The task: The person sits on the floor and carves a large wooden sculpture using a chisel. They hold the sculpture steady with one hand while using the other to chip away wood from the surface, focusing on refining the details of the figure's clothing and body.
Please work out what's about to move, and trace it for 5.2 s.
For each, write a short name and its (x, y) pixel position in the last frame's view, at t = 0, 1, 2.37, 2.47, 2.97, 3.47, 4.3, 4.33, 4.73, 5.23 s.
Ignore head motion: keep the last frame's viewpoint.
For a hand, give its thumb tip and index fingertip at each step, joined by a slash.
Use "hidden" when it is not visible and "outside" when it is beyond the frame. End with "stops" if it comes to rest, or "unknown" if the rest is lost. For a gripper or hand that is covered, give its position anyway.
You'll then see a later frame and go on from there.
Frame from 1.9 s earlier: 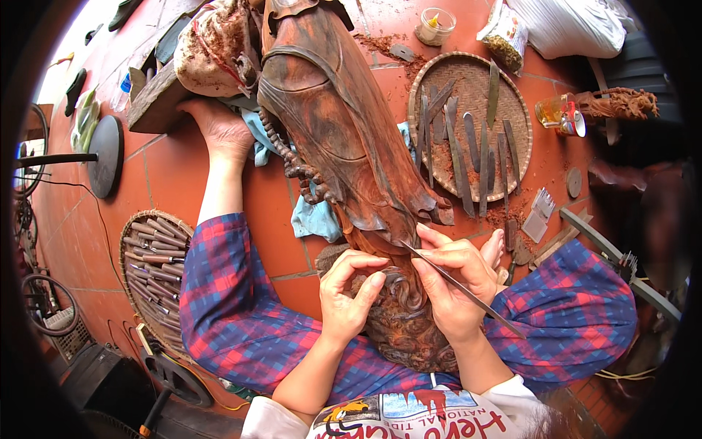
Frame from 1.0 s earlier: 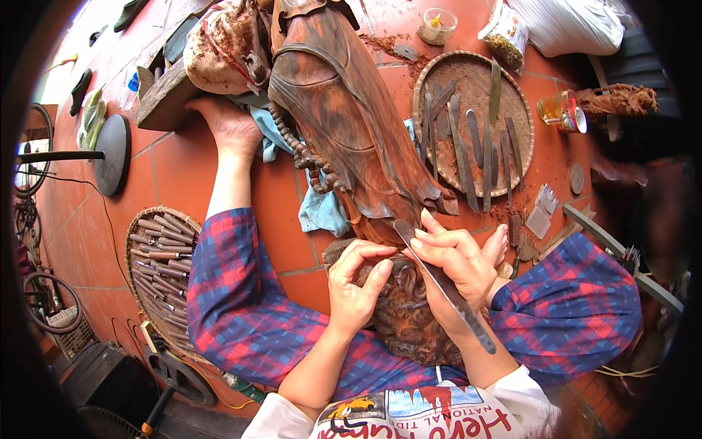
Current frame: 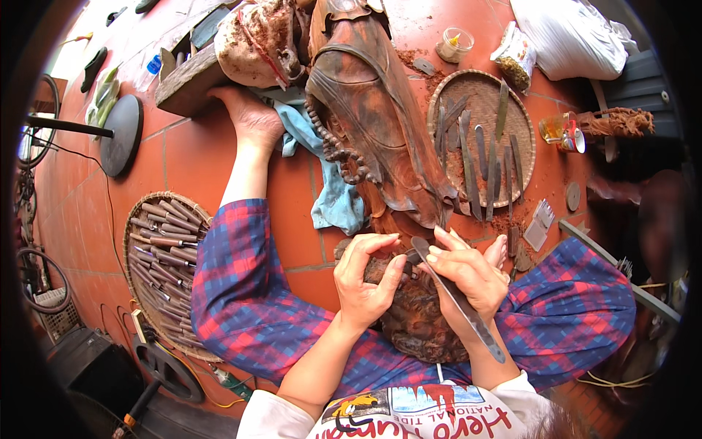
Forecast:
flat metal scraper chisel: (457, 299) (461, 278) hidden hidden (482, 173) (467, 216) (460, 211) (459, 209) (453, 217) (454, 220)
left hand: (405, 257)/(397, 236) (424, 271)/(427, 244) (297, 286)/(325, 228) (300, 291)/(325, 244) (351, 303)/(371, 244) (396, 288)/(406, 214) (405, 275)/(407, 203) stops
right hand: (423, 263)/(428, 257) (433, 248)/(449, 262) unknown

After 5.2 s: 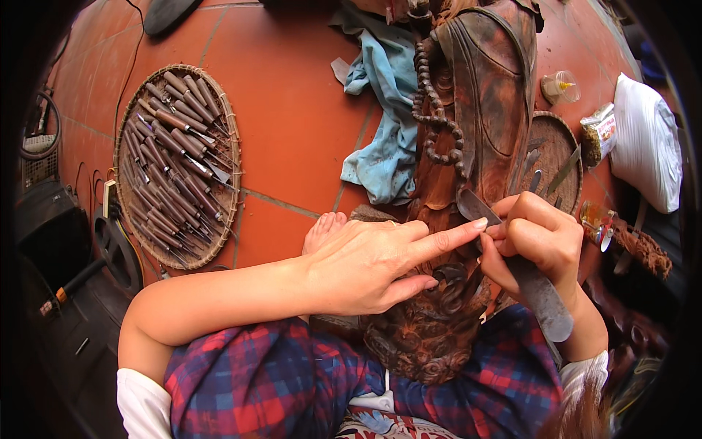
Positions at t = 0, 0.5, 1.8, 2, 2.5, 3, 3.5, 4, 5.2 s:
flat metal scraper chisel: (513, 261) (519, 259) (525, 244) (527, 253) (526, 250) (523, 259) (509, 254) (517, 266) (568, 254)
left hand: (424, 282)/(477, 219) (424, 280)/(478, 214) (421, 287)/(478, 219) (418, 292)/(478, 225) (421, 285)/(486, 219) (417, 287)/(481, 220) (414, 280)/(475, 214) (415, 285)/(478, 226) (427, 286)/(421, 275)
right hand: (485, 232)/(509, 244) (489, 233)/(517, 249) (487, 224)/(515, 237) (488, 237)/(518, 242) (493, 237)/(520, 247) (488, 237)/(517, 248) (484, 230)/(507, 246) (486, 237)/(509, 252) (555, 250)/(527, 249)

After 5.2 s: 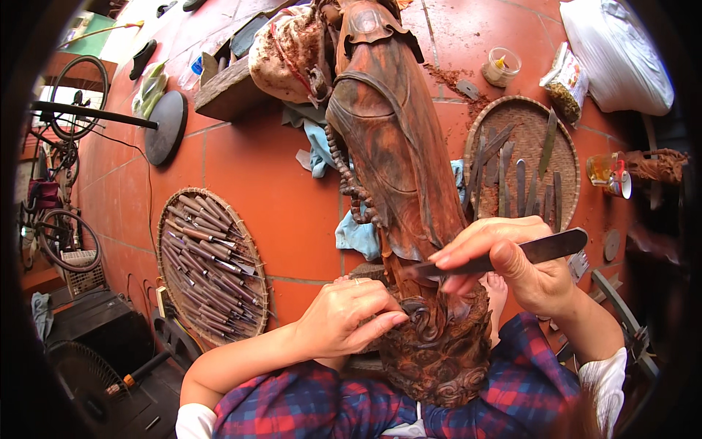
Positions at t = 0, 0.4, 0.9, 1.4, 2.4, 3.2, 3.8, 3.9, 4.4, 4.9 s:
flat metal scraper chisel: (499, 257) (523, 254) (488, 172) (331, 110) (340, 161) (311, 124) (291, 124) (296, 109) (336, 136) (361, 142)
left hand: (401, 320)/(394, 312) (402, 317)/(388, 312) (372, 255)/(367, 236) (382, 212)/(374, 203) (359, 214)/(365, 183) (374, 210)/(375, 182) (374, 203)/(373, 181) (370, 202)/(369, 177) (373, 206)/(372, 179) (378, 207)/(380, 177)
right hand: (470, 262)/(448, 269) (500, 249)/(473, 261) (421, 238)/(452, 213) (282, 70)/(309, 162) (291, 179)/(339, 196) (263, 153)/(279, 162) (233, 152)/(253, 156) (223, 135)/(240, 136) (255, 111)/(263, 121) (273, 76)/(278, 69)

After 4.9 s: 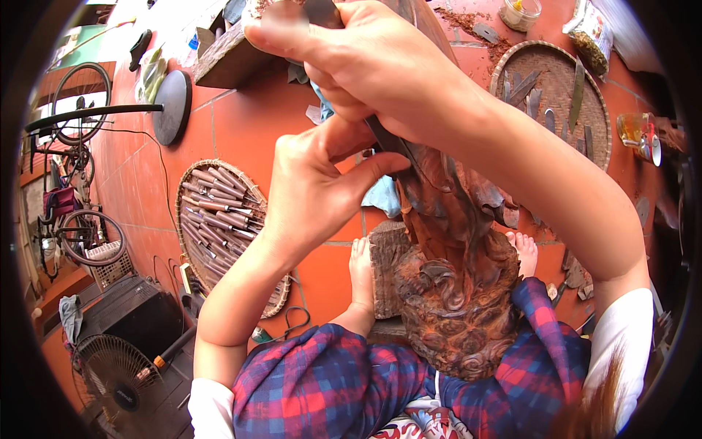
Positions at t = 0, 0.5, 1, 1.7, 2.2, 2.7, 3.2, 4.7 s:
flat metal scraper chisel: (356, 86) (379, 112) (370, 98) (351, 89) (347, 88) (336, 88) (298, 81) (281, 61)
left hand: (387, 159)/(386, 124) (382, 150)/(386, 123) (389, 145)/(387, 139) (378, 139)/(382, 131) (381, 142)/(383, 126) (386, 153)/(387, 140) (382, 162)/(384, 145) (371, 146)/(371, 137)
right hand: (238, 28)/(252, 23) outside/(320, 58) outside/(318, 57) outside/(267, 40) (232, 14)/(245, 39) (224, 55)/(226, 49) (211, 92)/(226, 87) (192, 106)/(237, 112)

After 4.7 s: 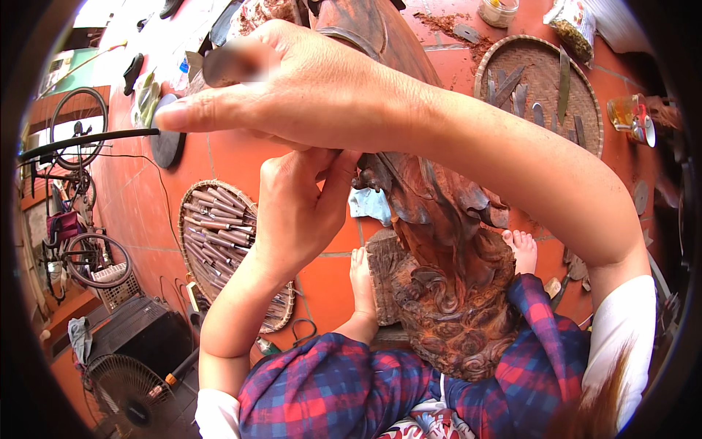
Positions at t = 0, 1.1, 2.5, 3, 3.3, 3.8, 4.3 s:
flat metal scraper chisel: (258, 88) (283, 118) (317, 58) (452, 96) (472, 120) (460, 122) (461, 107)
left hand: (354, 160)/(354, 152) (373, 167)/(361, 162) (355, 143)/(350, 135) (432, 312)/(448, 264) (486, 310)/(513, 235) (492, 292)/(505, 201) (422, 251)/(387, 173)
right hand: (177, 141)/(221, 140) (181, 162)/(274, 147) (228, 11)/(285, 60) (440, 131)/(425, 100) (437, 146)/(424, 137) (431, 145)/(424, 143) (415, 108)/(399, 105)

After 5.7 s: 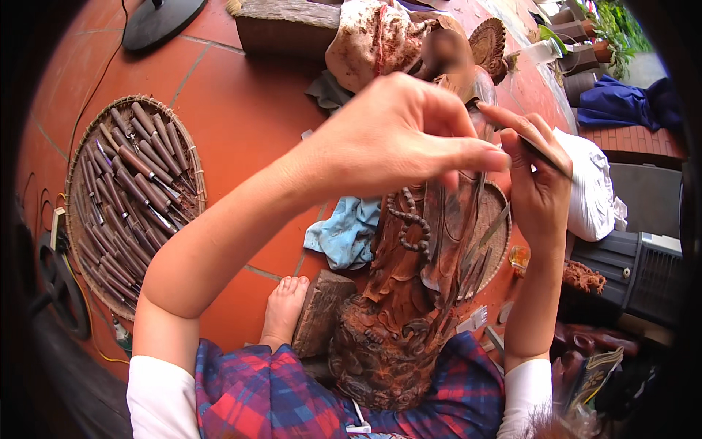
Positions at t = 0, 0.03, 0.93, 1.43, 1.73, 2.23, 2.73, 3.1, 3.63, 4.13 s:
flat metal scraper chisel: (524, 143) (531, 145) (484, 158) (470, 157) (463, 166) (462, 156) (459, 150) (456, 167) stops
left hand: (477, 176)/(452, 152) (467, 161)/(443, 126) (440, 202)/(451, 162) (436, 194)/(442, 170) (434, 199)/(453, 175) (430, 195)/(452, 167) (430, 195)/(448, 168) (427, 200)/(450, 172) (426, 198)/(449, 177) (426, 205)/(455, 175)
right hand: (499, 133)/(483, 116) (502, 133)/(487, 123) (445, 178)/(443, 186) (442, 186)/(441, 189) (438, 192)/(437, 193) (437, 189)/(437, 184) (433, 186)/(436, 179) (437, 197)/(438, 197) stops

